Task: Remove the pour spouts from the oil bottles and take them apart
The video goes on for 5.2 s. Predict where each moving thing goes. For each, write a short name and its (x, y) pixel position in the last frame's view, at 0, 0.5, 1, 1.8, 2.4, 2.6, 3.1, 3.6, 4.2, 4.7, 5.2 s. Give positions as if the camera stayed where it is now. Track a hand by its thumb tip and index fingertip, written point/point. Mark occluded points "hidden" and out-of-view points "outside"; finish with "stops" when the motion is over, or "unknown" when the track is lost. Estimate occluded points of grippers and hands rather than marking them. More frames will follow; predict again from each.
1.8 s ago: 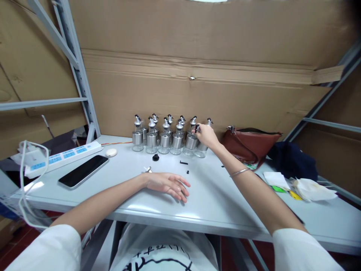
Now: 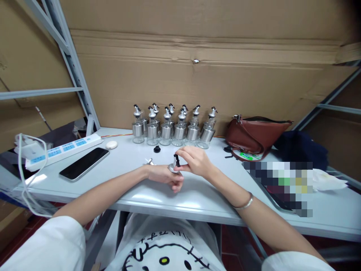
black spout flip lever: (177, 159) (179, 159) (181, 161) (180, 159) (180, 160) (179, 160) (180, 161) (180, 162) (180, 163) (181, 162) (181, 165)
black rubber spout stopper: (173, 172) (178, 173) (178, 174) (176, 171) (176, 172) (175, 173) hidden hidden hidden hidden (172, 179)
left hand: (185, 180)/(174, 185) (190, 181)/(177, 186) (188, 186)/(175, 192) (191, 179)/(177, 191) (190, 180)/(178, 191) (187, 184)/(177, 186) (185, 181)/(178, 186) (183, 183)/(173, 185) (183, 182)/(173, 180) (182, 178)/(170, 178) (182, 180)/(174, 180)
right hand: (174, 171)/(175, 156) (178, 167)/(179, 158) (177, 167)/(182, 161) (178, 168)/(181, 158) (176, 168)/(183, 160) (174, 170)/(180, 158) (176, 171)/(181, 159) (177, 173)/(182, 162) (176, 172)/(185, 163) (175, 169)/(186, 162) (177, 175)/(186, 165)

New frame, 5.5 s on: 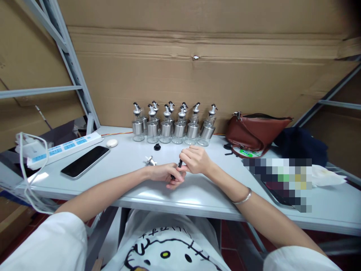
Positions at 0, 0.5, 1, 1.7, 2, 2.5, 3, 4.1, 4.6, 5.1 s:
silver pour spout: (177, 167) (177, 169) (177, 168) (178, 168) (178, 167) (178, 168) (177, 166) (177, 161) (178, 164) (179, 157)
black spout flip lever: (180, 163) hidden hidden (189, 150) (191, 150) (187, 150) (187, 150) hidden hidden hidden
black rubber spout stopper: (173, 177) (172, 176) (172, 175) hidden hidden hidden hidden (173, 169) (174, 168) (175, 161)
left hand: (183, 183)/(175, 179) (181, 180)/(174, 178) (179, 179)/(170, 176) (186, 179)/(178, 179) (187, 179)/(178, 179) (188, 178)/(178, 179) (188, 178)/(178, 179) (185, 164)/(178, 171) (183, 157)/(179, 170) (176, 144)/(183, 164)
right hand: (178, 171)/(185, 162) (178, 163)/(184, 165) (177, 161)/(182, 166) (191, 147)/(193, 150) (191, 150)/(191, 151) (189, 151)/(187, 151) (189, 147)/(188, 150) (177, 153)/(185, 159) (177, 151)/(183, 156) (179, 146)/(186, 157)

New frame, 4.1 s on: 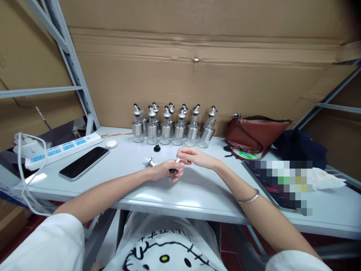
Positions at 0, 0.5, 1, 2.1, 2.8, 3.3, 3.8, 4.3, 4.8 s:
silver pour spout: (177, 163) (178, 166) (179, 158) (180, 148) (176, 149) (175, 145) (180, 146) (179, 151) (178, 154)
small black spout tip: hidden hidden hidden hidden hidden hidden (174, 141) (172, 146) (172, 148)
black rubber spout stopper: (173, 171) (174, 170) (175, 162) (178, 154) (171, 150) (177, 151) (183, 151) (183, 155) (181, 157)
left hand: (185, 166)/(178, 173) (184, 159)/(179, 172) (176, 145)/(183, 166) (181, 150)/(182, 153) (174, 142)/(177, 149) (179, 149)/(172, 144) (170, 145)/(171, 142) (170, 149)/(172, 150) (171, 151)/(170, 153)
right hand: (177, 155)/(186, 161) (177, 152)/(183, 158) (179, 148)/(186, 159) (182, 142)/(187, 151) (181, 146)/(186, 154) (176, 153)/(179, 147) (183, 150)/(177, 148) (184, 153)/(176, 153) (182, 157)/(176, 157)

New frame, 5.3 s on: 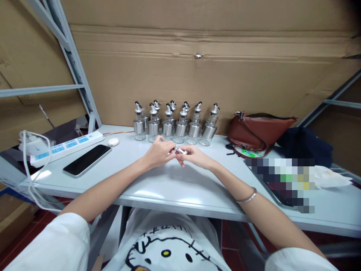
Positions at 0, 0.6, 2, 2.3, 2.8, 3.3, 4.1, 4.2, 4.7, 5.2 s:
silver pour spout: (181, 151) (181, 151) (178, 147) (180, 148) (179, 146) (181, 145) (195, 157) (194, 157) (196, 157) (192, 141)
small black spout tip: (174, 148) hidden (174, 149) (175, 148) (175, 147) (176, 146) (191, 160) stops
left hand: (173, 151)/(171, 154) (172, 149)/(171, 153) (170, 153)/(171, 155) (177, 145)/(174, 158) (179, 142)/(171, 151) (178, 145)/(173, 150) (171, 148)/(170, 149) (171, 147)/(169, 148) (171, 149)/(170, 150) (173, 151)/(171, 150)
right hand: (176, 157)/(180, 159) (178, 156)/(178, 158) (184, 149)/(177, 152) (179, 149)/(176, 147) (182, 147)/(181, 147) (184, 146)/(178, 145) (195, 162)/(191, 161) (195, 163)/(189, 160) (194, 163)/(191, 162) (189, 142)/(186, 145)

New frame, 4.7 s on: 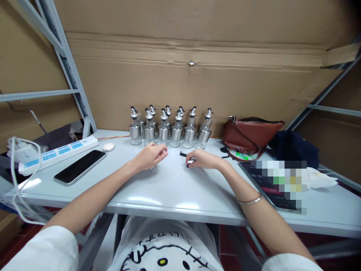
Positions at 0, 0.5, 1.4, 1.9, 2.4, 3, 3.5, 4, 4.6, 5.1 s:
silver pour spout: (191, 161) (186, 145) (171, 160) (167, 155) (166, 147) (159, 161) (151, 164) (150, 161) stops
black rubber spout stopper: hidden hidden (168, 158) (165, 155) (163, 146) (147, 149) stops
silver pour spout with black lever: (178, 116) (178, 116) (178, 116) (178, 116) (178, 116) (178, 116) (178, 116) (178, 116) (180, 114) (187, 113)
left hand: (167, 153)/(165, 154) (168, 156)/(166, 154) (170, 162)/(169, 160) (166, 152)/(164, 156) (161, 140)/(155, 149) (148, 150)/(148, 149) (155, 155)/(150, 159) (154, 160)/(150, 164) (151, 161)/(151, 163) (149, 158)/(150, 156)
right hand: (189, 167)/(187, 166) (184, 146)/(182, 150) (174, 160)/(182, 168) (171, 157)/(179, 167) (172, 151)/(176, 152) (161, 165)/(165, 166) (156, 168)/(154, 171) (160, 157)/(156, 155) (177, 118)/(180, 107) (188, 113)/(186, 105)

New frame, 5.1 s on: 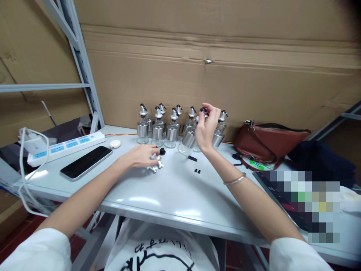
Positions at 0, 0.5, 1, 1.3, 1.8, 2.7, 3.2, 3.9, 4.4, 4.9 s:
glass oil bottle with steel sleeve: (188, 139) (188, 180) (186, 184) (187, 186) (190, 189) (198, 175) (188, 136) stops
silver pour spout with black lever: (202, 114) (205, 152) (197, 154) (199, 157) (203, 151) (221, 149) (195, 118) (187, 165) (184, 171) (185, 173)
left hand: (157, 159)/(158, 157) (195, 196)/(198, 176) (193, 199)/(195, 180) (184, 209)/(195, 195) (187, 208)/(199, 196) (192, 206)/(200, 179) (193, 188)/(196, 176) (195, 185)/(193, 176) (186, 185)/(184, 184) (187, 193)/(179, 187)
right hand: (203, 114)/(202, 105) (189, 151)/(200, 148) (181, 157)/(190, 154) (182, 160)/(193, 158) (185, 149)/(193, 150) (201, 157)/(205, 161) (190, 124)/(190, 123) (179, 152)/(186, 163) (182, 176)/(185, 172) (183, 182)/(180, 168)

